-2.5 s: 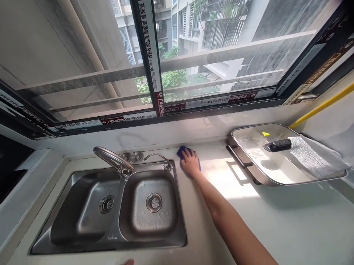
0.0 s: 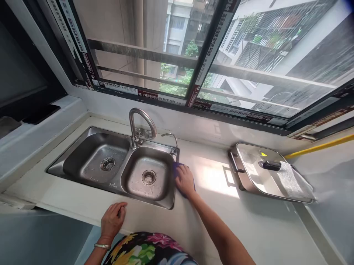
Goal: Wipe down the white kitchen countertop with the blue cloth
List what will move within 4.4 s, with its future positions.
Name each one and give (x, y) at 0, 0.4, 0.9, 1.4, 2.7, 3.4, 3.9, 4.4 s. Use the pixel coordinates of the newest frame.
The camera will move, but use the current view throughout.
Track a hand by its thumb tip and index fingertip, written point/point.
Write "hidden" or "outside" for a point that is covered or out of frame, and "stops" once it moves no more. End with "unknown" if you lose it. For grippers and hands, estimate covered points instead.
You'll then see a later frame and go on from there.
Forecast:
blue cloth: (180, 174) (195, 202) (221, 183) (206, 155) (178, 215) (179, 183) (182, 159) (181, 179)
left hand: (122, 207)/(126, 205) (122, 207)/(126, 204) (124, 205)/(127, 202) (123, 205)/(127, 202) (119, 209)/(124, 207) (104, 202)/(108, 199) (102, 201)/(104, 200) (109, 199)/(112, 195)
right hand: (178, 177)/(176, 169) (197, 209)/(192, 198) (221, 181)/(224, 175) (202, 155)/(207, 149) (179, 224)/(174, 212) (179, 185)/(175, 180) (179, 157)/(177, 154) (179, 182)/(175, 178)

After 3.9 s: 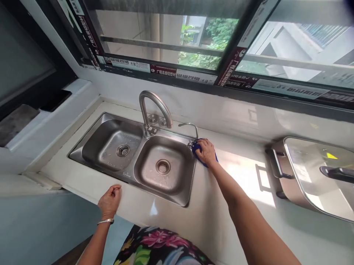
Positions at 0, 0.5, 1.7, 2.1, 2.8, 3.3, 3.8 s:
blue cloth: (200, 151) (198, 175) (200, 227) (195, 202) (201, 158) (202, 147) (197, 170)
left hand: (115, 189)/(118, 187) (121, 189)/(124, 184) (127, 186)/(128, 179) (126, 186)/(127, 180) stops
right hand: (197, 149)/(195, 145) (195, 178)/(191, 173) (201, 241)/(193, 225) (195, 208)/(190, 198) (199, 159)/(197, 152) (198, 144)/(199, 136) (192, 173)/(190, 167)

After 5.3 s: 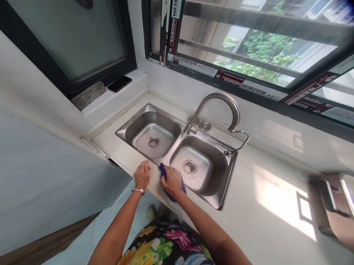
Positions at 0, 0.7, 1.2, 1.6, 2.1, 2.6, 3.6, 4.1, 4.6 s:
blue cloth: (168, 178) (162, 160) (178, 138) (163, 157) (173, 173) (206, 202) (280, 234) (257, 200) (246, 175)
left hand: (146, 165)/(148, 161) (145, 165)/(148, 163) (145, 165)/(148, 165) (145, 164)/(148, 164) (144, 163)/(147, 163) (145, 165)/(147, 163) (160, 169)/(160, 163) stops
right hand: (164, 177)/(163, 167) (161, 154)/(159, 150) (175, 134)/(173, 130) (163, 154)/(160, 151) (173, 169)/(170, 170) (206, 201)/(202, 195) (278, 231)/(284, 225) (253, 197)/(262, 192) (241, 173)/(251, 168)

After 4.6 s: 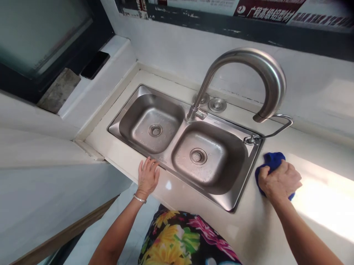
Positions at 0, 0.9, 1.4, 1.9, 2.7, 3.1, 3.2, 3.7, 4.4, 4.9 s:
blue cloth: (272, 169) (272, 195) (269, 189) (265, 184) (270, 152) (254, 195) (253, 212) outside (351, 204) (314, 144)
right hand: (265, 166)/(282, 160) (265, 195)/(283, 185) unknown

